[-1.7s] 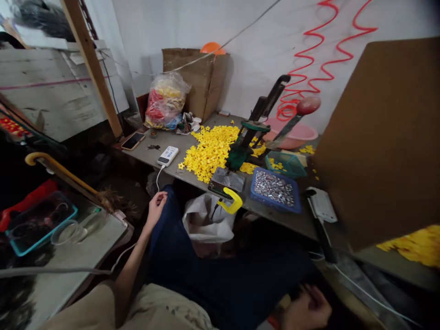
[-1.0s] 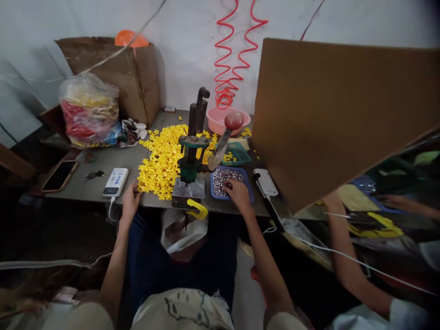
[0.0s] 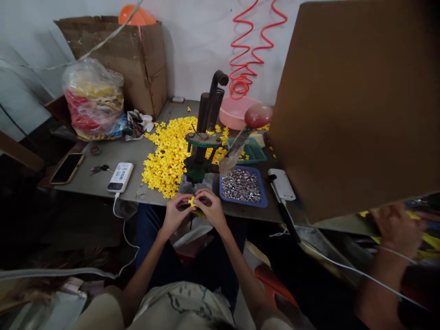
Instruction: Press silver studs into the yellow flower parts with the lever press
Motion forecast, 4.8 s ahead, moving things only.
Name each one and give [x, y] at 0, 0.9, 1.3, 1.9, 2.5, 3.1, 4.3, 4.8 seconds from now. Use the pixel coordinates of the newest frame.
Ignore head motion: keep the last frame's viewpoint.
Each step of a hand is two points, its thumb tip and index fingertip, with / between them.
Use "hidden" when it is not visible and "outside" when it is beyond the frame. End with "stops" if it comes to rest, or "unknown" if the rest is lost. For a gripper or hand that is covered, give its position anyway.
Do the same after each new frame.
press lever with red knob: [245, 134] [238, 161] [245, 163] [247, 131] [247, 131] [247, 131] [240, 190] [244, 132]
yellow flower part: [192, 202] [191, 186] [187, 196] hidden hidden hidden hidden hidden
yellow flower part: hidden hidden hidden hidden [166, 196] [188, 200] [191, 188] hidden
left hand: [196, 207]/[193, 197] [193, 190]/[189, 184] [189, 202]/[187, 195] [167, 196]/[167, 188] [167, 196]/[168, 191] [194, 202]/[192, 194] [192, 190]/[188, 185] [175, 201]/[176, 194]
right hand: [194, 199]/[195, 200] [277, 120]/[247, 146] [273, 157]/[251, 152] [234, 186]/[233, 185] [241, 183]/[240, 185] [190, 196]/[190, 198] [266, 187]/[216, 178] [240, 186]/[240, 185]

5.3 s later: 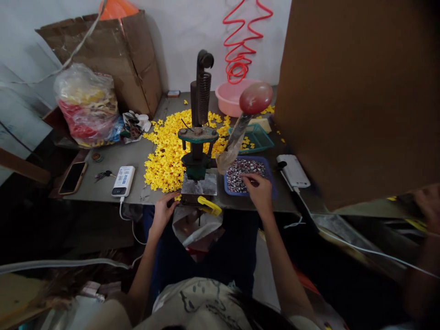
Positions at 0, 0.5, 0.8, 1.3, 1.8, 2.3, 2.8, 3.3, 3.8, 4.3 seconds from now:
press lever with red knob: [244, 120] [244, 120] [244, 120] [244, 120] [243, 203] [243, 121] stops
yellow flower part: [177, 198] [190, 200] [193, 200] [193, 187] [195, 185] [194, 222] hidden hidden hidden hidden
left hand: [178, 200]/[179, 195] [195, 203]/[193, 195] [197, 202]/[191, 188] [194, 190]/[187, 179] [196, 186]/[189, 178] [188, 217]/[192, 213] [174, 193]/[173, 184] [169, 195]/[170, 192] [170, 196]/[167, 187] [163, 195]/[168, 190]
right hand: [242, 178]/[239, 177] [192, 197]/[193, 197] [195, 196]/[193, 198] [273, 127]/[259, 121] [270, 211]/[228, 209] [246, 187]/[245, 179] [243, 181]/[241, 179] [249, 179]/[246, 176] [251, 184]/[249, 183] [246, 179]/[245, 178]

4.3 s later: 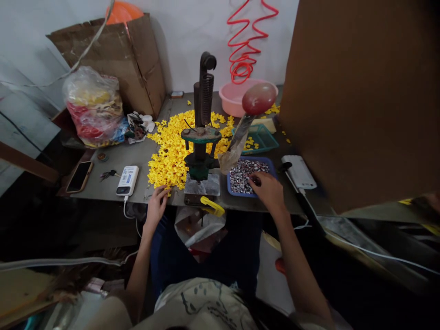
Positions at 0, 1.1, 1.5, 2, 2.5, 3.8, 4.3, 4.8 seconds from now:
yellow flower part: hidden [188, 182] [190, 183] [190, 190] [196, 192] [196, 198] hidden hidden
yellow flower part: hidden hidden hidden hidden hidden hidden [181, 201] [197, 198]
left hand: [167, 195]/[171, 190] [186, 184]/[187, 182] [191, 186]/[189, 180] [192, 193]/[189, 187] [199, 196]/[196, 188] [198, 203]/[198, 195] [186, 205]/[185, 196] [204, 202]/[202, 192]
right hand: [250, 179]/[249, 179] [251, 176]/[249, 178] [248, 173]/[243, 173] [202, 189]/[201, 191] [198, 188]/[196, 192] [247, 166]/[243, 160] [250, 175]/[247, 175] [205, 192]/[207, 194]

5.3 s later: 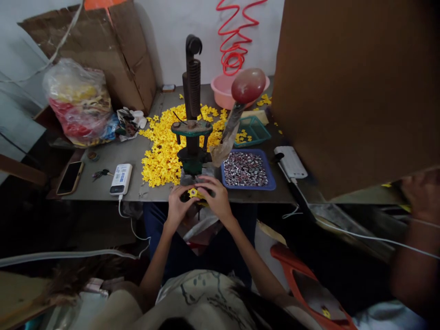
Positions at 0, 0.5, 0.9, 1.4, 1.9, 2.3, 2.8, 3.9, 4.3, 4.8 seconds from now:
press lever with red knob: [236, 110] [238, 110] [236, 183] [233, 111] [233, 111] [233, 111] [233, 111] [233, 111] [233, 111] [244, 201]
yellow flower part: [193, 192] [193, 179] [192, 181] hidden hidden hidden hidden hidden hidden hidden
yellow flower part: hidden hidden hidden hidden hidden hidden [163, 165] [195, 189] [191, 185] [193, 180]
left hand: [197, 195]/[194, 187] [195, 182]/[191, 176] [193, 182]/[190, 177] [171, 193]/[176, 187] [168, 178]/[170, 169] [169, 174]/[168, 169] [167, 166]/[164, 160] [201, 194]/[197, 184] [193, 189]/[190, 180] [195, 182]/[190, 178]
right hand: [202, 185]/[198, 186] [282, 29]/[240, 63] [312, 179]/[249, 154] [238, 177]/[235, 171] [242, 172]/[240, 174] [246, 173]/[243, 173] [247, 171]/[244, 169] [196, 188]/[196, 189] [260, 141]/[248, 136] [263, 194]/[227, 201]

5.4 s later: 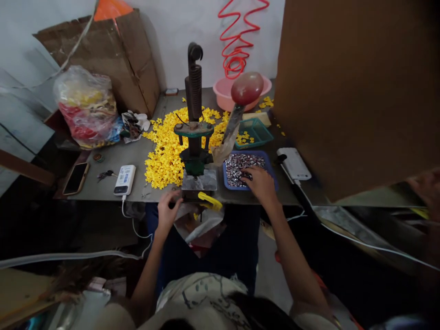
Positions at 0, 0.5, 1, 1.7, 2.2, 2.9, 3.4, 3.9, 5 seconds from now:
press lever with red knob: [236, 113] [236, 113] [236, 113] [236, 113] [236, 186] [238, 114] stops
yellow flower part: hidden [167, 176] [197, 192] [194, 183] [194, 180] hidden hidden hidden hidden
left hand: [181, 199]/[181, 191] [171, 177]/[168, 170] [202, 195]/[199, 185] [196, 186]/[189, 177] [196, 183]/[190, 177] [174, 184]/[175, 178] [173, 179]/[177, 168] [176, 175]/[178, 166] [166, 150]/[169, 150]
right hand: [242, 177]/[240, 173] [251, 173]/[249, 170] [200, 189]/[199, 190] [275, 103]/[267, 99] [297, 196]/[240, 184] [242, 174]/[241, 172] [244, 172]/[243, 171] [246, 173]/[244, 172] [244, 176]/[244, 176]

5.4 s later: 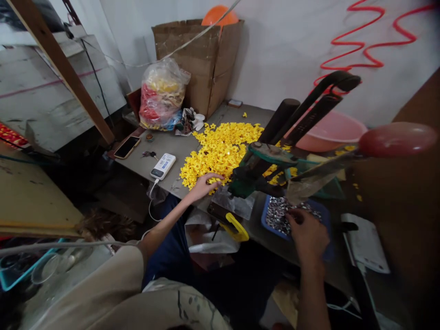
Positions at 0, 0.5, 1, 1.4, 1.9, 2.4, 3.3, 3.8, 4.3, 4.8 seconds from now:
press lever with red knob: [347, 160] [347, 160] [347, 160] [347, 160] [347, 160] [323, 229] [352, 152] stops
yellow flower part: [221, 181] [226, 196] [228, 199] [228, 201] [229, 200] [230, 196] hidden hidden hidden hidden
yellow flower part: [212, 181] [215, 193] [217, 197] [218, 198] [218, 198] [220, 194] [211, 210] [221, 206] [238, 212] [227, 202]
left hand: [224, 182]/[225, 181] [226, 200]/[228, 193] [227, 204]/[229, 197] [231, 206]/[230, 199] [228, 203]/[229, 197] [229, 199]/[229, 193] [213, 214]/[216, 211] [224, 214]/[226, 204] [243, 218]/[244, 206] [231, 207]/[229, 198]
right hand: [288, 214]/[290, 213] [288, 212]/[286, 212] [293, 207]/[291, 209] [231, 198]/[231, 200] [255, 201]/[246, 198] outside/[307, 189] [288, 217]/[287, 211] [302, 209]/[300, 208] [244, 211]/[244, 210] [342, 204]/[326, 193]

